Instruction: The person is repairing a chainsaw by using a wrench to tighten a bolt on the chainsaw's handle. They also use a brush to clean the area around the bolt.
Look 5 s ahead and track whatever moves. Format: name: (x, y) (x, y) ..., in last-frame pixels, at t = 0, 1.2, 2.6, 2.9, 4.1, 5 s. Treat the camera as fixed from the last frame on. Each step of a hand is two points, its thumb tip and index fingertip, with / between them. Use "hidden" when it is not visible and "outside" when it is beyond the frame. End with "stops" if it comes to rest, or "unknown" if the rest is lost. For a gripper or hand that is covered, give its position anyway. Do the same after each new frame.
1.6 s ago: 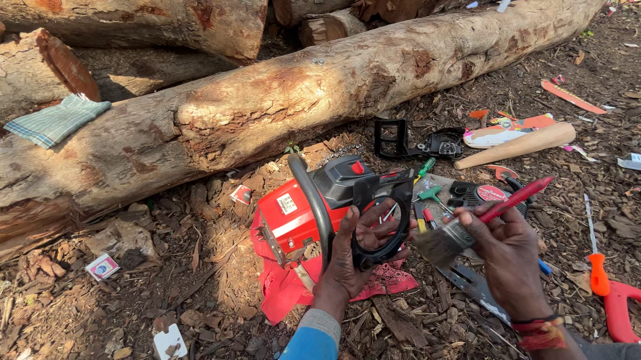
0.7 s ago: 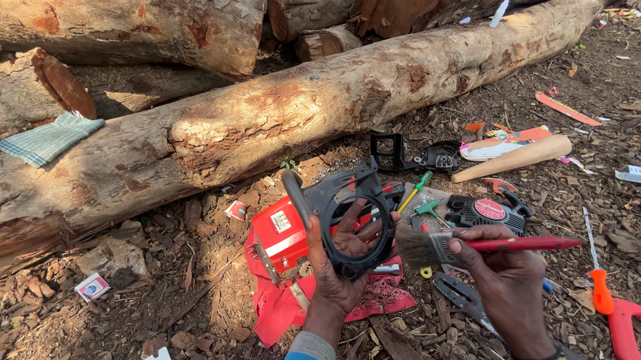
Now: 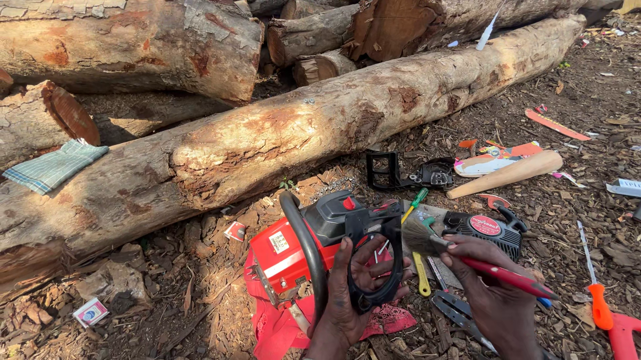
black plastic ring-shaped chainsaw shroud: (377, 260) (377, 256) (351, 243) (357, 243) (389, 277) (356, 255)
paintbrush with red handle: (463, 258) (440, 288) (442, 279) (455, 284) (479, 248) (513, 296)
left hand: (343, 239)/(385, 240) (356, 237)/(383, 240) (316, 227)/(353, 216) (340, 229)/(373, 236) (369, 251)/(397, 260) (328, 225)/(380, 232)
right hand: (449, 261)/(452, 251) (425, 292)/(427, 284) (430, 278)/(432, 274) (436, 288)/(439, 280) (471, 250)/(473, 243) (403, 301)/(397, 287)

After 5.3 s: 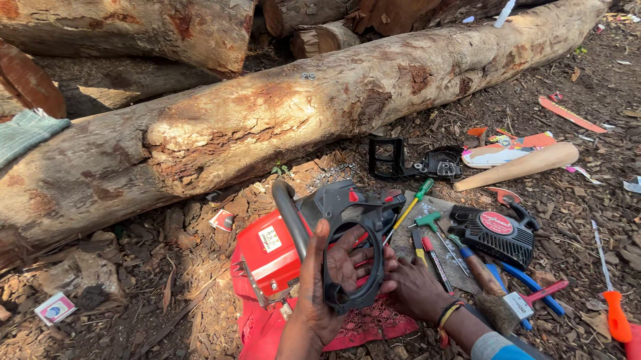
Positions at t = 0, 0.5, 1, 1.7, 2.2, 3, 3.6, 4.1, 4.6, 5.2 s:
black plastic ring-shaped chainsaw shroud: (349, 252) (356, 248) (355, 249) (368, 266) (376, 281) (394, 258) (395, 245) (389, 243) (383, 240) (395, 247)
steel socket wrench with screwdriver tip: hidden (435, 213) (477, 225) (424, 268) (415, 276) (400, 310) (395, 297) (389, 298) (385, 301) (395, 289)
left hand: (316, 220)/(378, 225) (317, 219)/(381, 221) (310, 222)/(368, 219) (327, 232)/(383, 233) (331, 256)/(380, 222) (331, 227)/(347, 206) (338, 204)/(371, 202) (325, 200)/(356, 195) (322, 201)/(353, 195) (334, 202)/(369, 199)
right hand: (392, 303)/(384, 282) (444, 226)/(449, 221) (501, 235)/(495, 235) (426, 280)/(426, 263) (416, 292)/(417, 274) (403, 322)/(405, 309) (393, 306)/(396, 285) (384, 300)/(390, 279) (385, 301)/(390, 281) (390, 298)/(397, 279)

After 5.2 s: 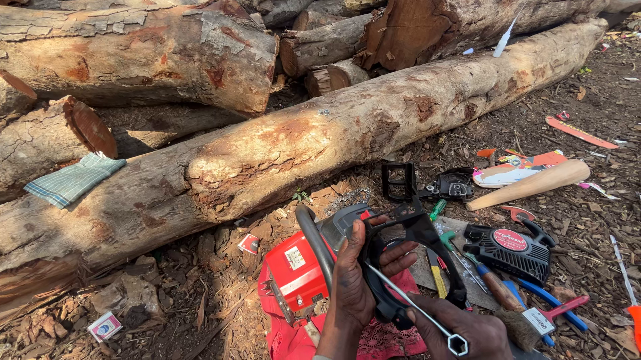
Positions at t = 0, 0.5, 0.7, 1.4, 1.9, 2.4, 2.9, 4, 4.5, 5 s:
black plastic ring-shaped chainsaw shroud: (411, 262) (404, 265) (403, 269) (403, 268) (407, 254) (450, 281) (445, 271) (396, 237) (382, 234) (394, 235)
steel socket wrench with screwdriver tip: (414, 305) (411, 305) (409, 308) (406, 309) (489, 264) (510, 240) (490, 234) (421, 298) (416, 290) (432, 283)
left hand: (351, 221)/(384, 219) (357, 229)/(378, 222) (362, 233)/(377, 226) (349, 231)/(377, 228) (356, 236)/(366, 219) (401, 257)/(428, 271) (429, 277)/(435, 283) (386, 261)/(390, 230) (383, 258)/(384, 230) (387, 259)/(389, 233)
right hand: (409, 314)/(415, 295) (409, 316)/(408, 294) (409, 323)/(404, 298) (412, 328)/(395, 293) (463, 270)/(466, 268) (480, 271)/(491, 270) (479, 268)/(488, 234) (420, 310)/(419, 292) (421, 300)/(420, 286) (428, 296)/(428, 284)

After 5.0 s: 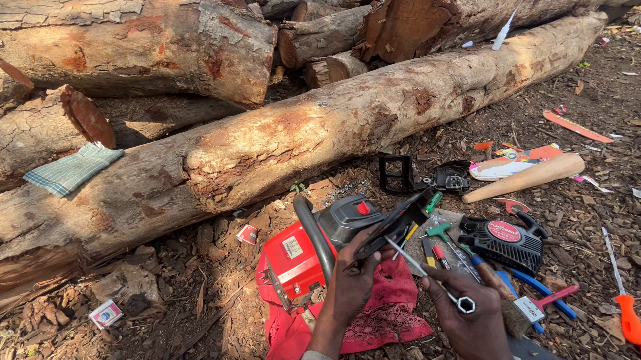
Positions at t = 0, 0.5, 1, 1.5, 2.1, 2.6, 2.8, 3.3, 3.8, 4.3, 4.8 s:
black plastic ring-shaped chainsaw shroud: (391, 226) (383, 225) (382, 220) (383, 220) (382, 221) (381, 222) (381, 222) (378, 219) (385, 221) (379, 219) (380, 220)
steel socket wrench with screwdriver tip: (427, 273) (404, 291) (413, 284) (415, 282) (409, 286) (401, 290) (398, 291) (405, 288) (396, 276) (407, 283) (393, 279)
right hand: (423, 285)/(423, 274) (410, 295)/(410, 279) (415, 288)/(413, 278) (417, 285)/(415, 280) (409, 296)/(412, 285) (406, 302)/(405, 285) (401, 304)/(402, 287) (411, 303)/(408, 283) (399, 295)/(399, 269) (412, 298)/(405, 280) (400, 300)/(394, 274)

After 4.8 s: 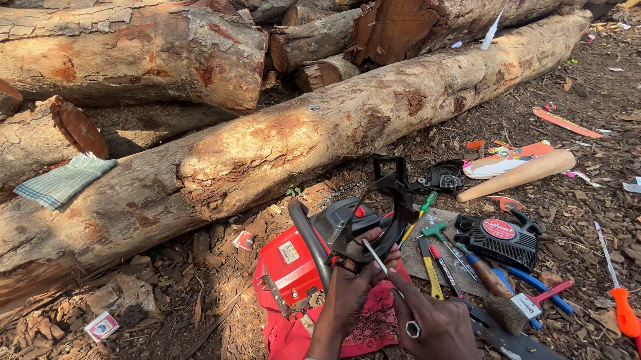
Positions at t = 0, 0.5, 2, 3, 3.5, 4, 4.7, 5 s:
black plastic ring-shaped chainsaw shroud: (376, 222) (376, 223) (372, 218) (377, 220) (377, 219) (385, 225) stops
steel socket wrench with screwdriver tip: (391, 280) (403, 284) (390, 290) (405, 283) (424, 271) (421, 275) (418, 284) (414, 283)
right hand: (399, 301)/(391, 275) (407, 299)/(401, 279) (396, 306)/(393, 283) (407, 291)/(408, 274) (419, 283)/(416, 276) (421, 286)/(421, 269) (424, 288)/(424, 275) (419, 290)/(417, 276)

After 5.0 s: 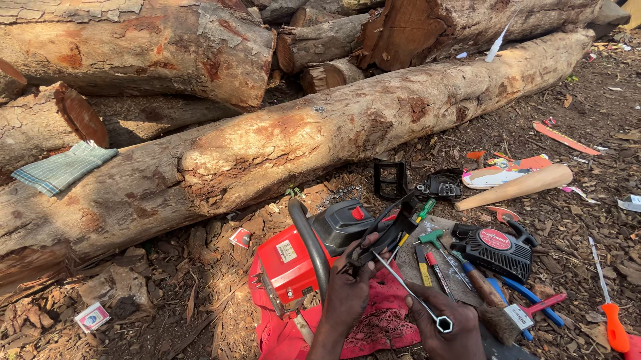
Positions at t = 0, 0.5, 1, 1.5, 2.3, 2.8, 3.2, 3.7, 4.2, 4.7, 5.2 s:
black plastic ring-shaped chainsaw shroud: (385, 231) (385, 231) (380, 226) (385, 230) (407, 243) (352, 229) (371, 239) (370, 242) (366, 238) (383, 234) (423, 265)
steel socket wrench with screwdriver tip: (409, 289) (423, 276) (416, 277) (412, 289) (466, 259) (411, 296) (414, 295) (395, 325) (415, 294) (428, 288) (430, 300)
left hand: (373, 256)/(373, 234) (374, 261)/(376, 236) (374, 262)/(376, 238) (374, 259)/(375, 227) (414, 301)/(397, 255) (307, 236)/(355, 241) (342, 251)/(383, 236) (340, 267)/(384, 235) (342, 259)/(370, 248) (351, 238)/(382, 237) (411, 270)/(395, 256)
right hand: (414, 295)/(412, 282) (416, 293)/(415, 280) (415, 289)/(416, 275) (411, 298)/(409, 285) (467, 266)/(458, 253) (419, 307)/(408, 287) (416, 305)/(414, 292) (399, 325)/(397, 313) (417, 304)/(416, 295) (426, 297)/(424, 283) (425, 301)/(418, 291)

